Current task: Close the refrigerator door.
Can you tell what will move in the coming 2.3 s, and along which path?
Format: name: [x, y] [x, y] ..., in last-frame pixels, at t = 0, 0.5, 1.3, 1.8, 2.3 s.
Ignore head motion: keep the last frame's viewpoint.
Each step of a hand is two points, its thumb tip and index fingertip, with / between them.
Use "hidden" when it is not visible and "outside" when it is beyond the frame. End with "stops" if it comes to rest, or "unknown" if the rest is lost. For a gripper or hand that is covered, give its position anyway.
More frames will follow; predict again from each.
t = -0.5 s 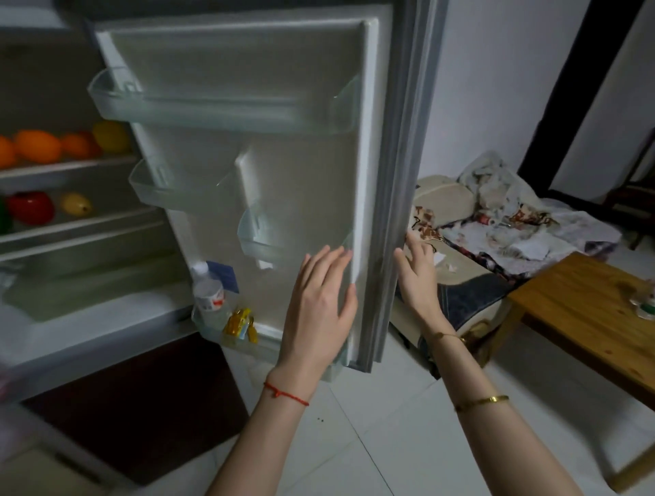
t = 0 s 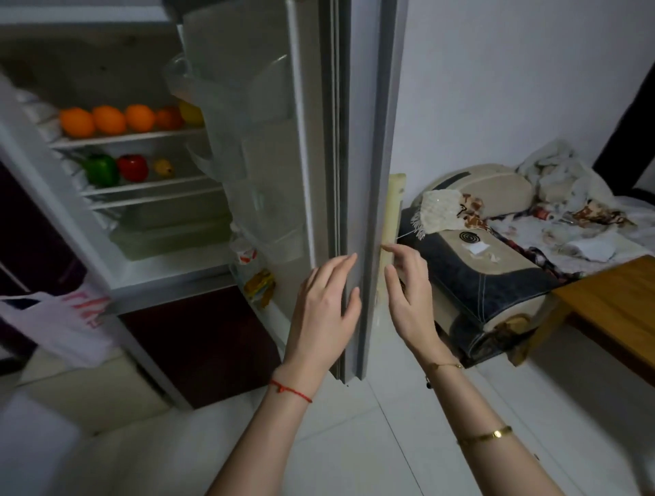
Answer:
dark red refrigerator door: [302, 189] [198, 211] [45, 177] [54, 145] [77, 129]
left hand: [355, 287]/[353, 252] [221, 314]/[213, 278] outside outside [4, 232]/outside
right hand: [389, 263]/[383, 246] [245, 291]/[241, 248] [15, 280]/[16, 232] outside [18, 214]/[9, 179]

